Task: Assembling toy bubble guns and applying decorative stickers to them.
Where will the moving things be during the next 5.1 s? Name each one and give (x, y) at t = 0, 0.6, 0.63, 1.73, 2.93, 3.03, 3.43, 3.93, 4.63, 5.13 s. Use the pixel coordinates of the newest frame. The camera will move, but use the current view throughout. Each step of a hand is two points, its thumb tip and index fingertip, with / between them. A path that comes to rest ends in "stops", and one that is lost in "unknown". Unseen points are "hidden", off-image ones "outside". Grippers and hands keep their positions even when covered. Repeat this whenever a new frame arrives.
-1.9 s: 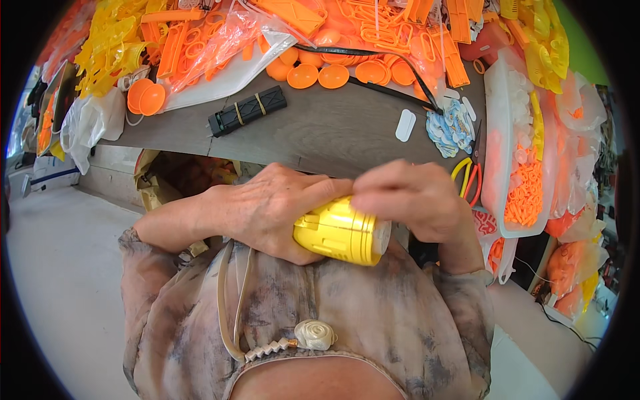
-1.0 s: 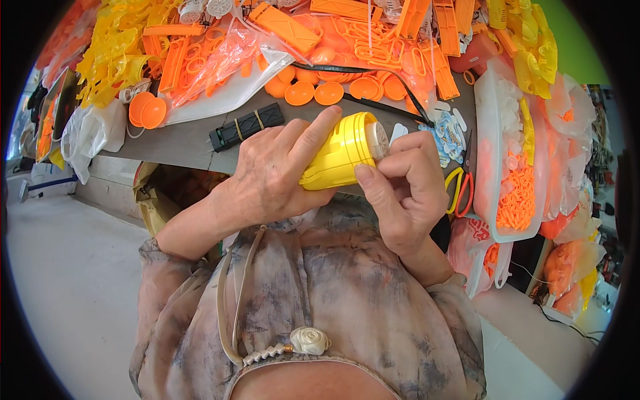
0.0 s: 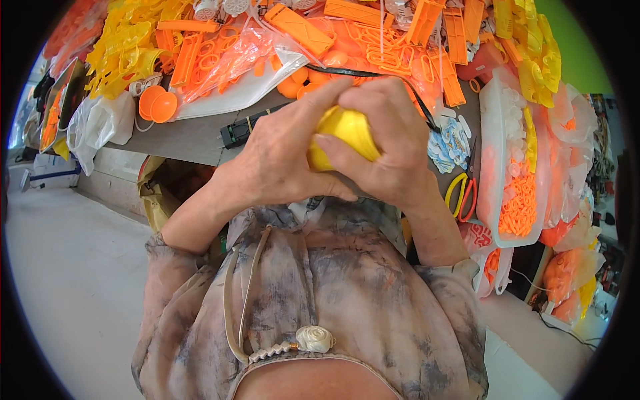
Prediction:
yellow toy bubble gun: (342, 138) (260, 133) (261, 134) (233, 114) (266, 152) (266, 159) (254, 170) (275, 178) (237, 165) (275, 153)
orange domed end cap: (340, 95) (340, 95) (340, 95) (357, 118) (351, 182) (345, 185) (326, 190) (343, 210) (314, 189) (351, 184)
left hand: (344, 172)/(348, 84) (228, 131)/(253, 79) (230, 132)/(256, 82) (214, 100)/(215, 73) (245, 143)/(263, 101) (246, 141)/(262, 107) (235, 151)/(247, 120) (270, 175)/(279, 136) (214, 158)/(231, 116) (269, 137)/(280, 104)
right hand: (317, 146)/(341, 98) (338, 188)/(326, 145) (336, 181)/(328, 146) (356, 121)/(357, 117) (349, 187)/(335, 178) (341, 191)/(328, 183) (361, 94)/(365, 83) (268, 87)/(264, 84) (216, 62)/(220, 55) (333, 149)/(325, 105)

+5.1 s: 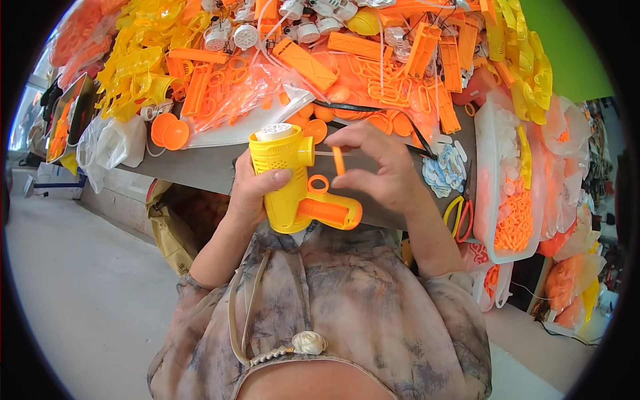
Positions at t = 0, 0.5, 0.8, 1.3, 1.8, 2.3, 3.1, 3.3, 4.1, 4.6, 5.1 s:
yellow toy bubble gun: (287, 185) (298, 191) (301, 202) (297, 237) (298, 244) (307, 248) (323, 201) (316, 198) (284, 193) (267, 187) (304, 193)
orange domed end cap: (356, 215) (367, 215) hidden hidden hidden hidden hidden (372, 237) (323, 223) (301, 221) (344, 225)
small orange collar ring: (338, 161) (325, 160) (333, 182) (338, 240) (343, 246) (348, 248) (352, 183) (338, 172) (293, 156) (275, 153) (316, 160)
left hand: (283, 171)/(291, 138) (303, 191)/(302, 148) (316, 222)/(298, 162) (312, 281)/(304, 205) (313, 287)/(305, 212) (320, 286)/(313, 217) (330, 216)/(326, 164) (320, 196)/(324, 157) (271, 174)/(291, 150) (254, 170)/(273, 150) (295, 178)/(302, 150)
right hand: (340, 182)/(333, 142) (321, 181)/(326, 145) (332, 200)/(343, 166) (329, 259)/(348, 240) (327, 269)/(346, 245) (333, 278)/(353, 252) (339, 212)/(352, 195) (393, 207)/(409, 190) (482, 281)/(479, 279) (469, 277)/(477, 278) (480, 235)/(482, 237)

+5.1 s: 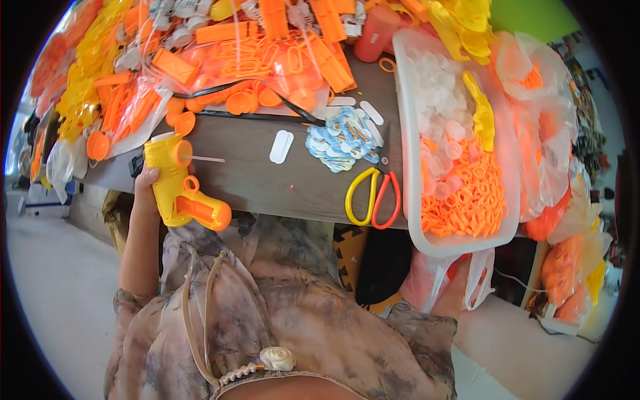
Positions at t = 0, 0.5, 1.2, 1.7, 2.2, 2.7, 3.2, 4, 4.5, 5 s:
orange domed end cap: (224, 216) (222, 218) (222, 219) (222, 219) (222, 224) (217, 234) (215, 233) (216, 234) (215, 232) hidden
small orange collar ring: (183, 153) (181, 157) (183, 157) (182, 156) (185, 161) (184, 165) (186, 166) (197, 169) stops
bunch of large orange rings: hidden hidden hidden (468, 278) (463, 271) (455, 293) (436, 243) (381, 61) (376, 66) (369, 77)
left hand: (154, 173)/(177, 147) (154, 174)/(175, 145) (156, 173)/(177, 145) (156, 173)/(176, 143) (159, 173)/(182, 143) (156, 184)/(183, 149) (155, 185)/(185, 149) (176, 189)/(201, 151) stops
right hand: (452, 218)/(456, 219) (458, 244)/(461, 242) (465, 242)/(467, 240) (465, 231)/(467, 229) (478, 249)/(484, 248) (456, 290)/(474, 282) (428, 258)/(474, 212) (379, 69)/(382, 43) (379, 76)/(381, 42) (378, 62)/(380, 43)

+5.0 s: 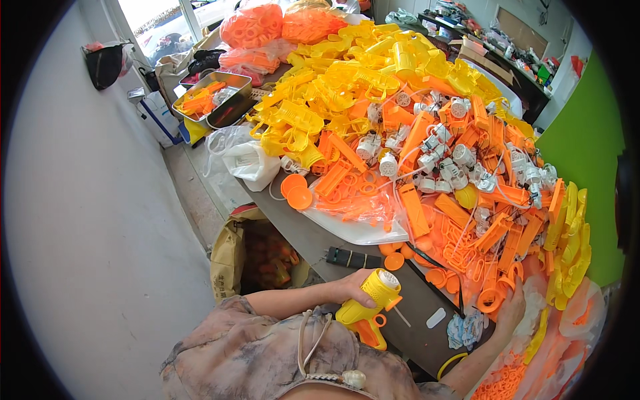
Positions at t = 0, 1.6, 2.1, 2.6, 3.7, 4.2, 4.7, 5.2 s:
right hand: (511, 290)/(519, 276) (531, 295)/(535, 290) stops

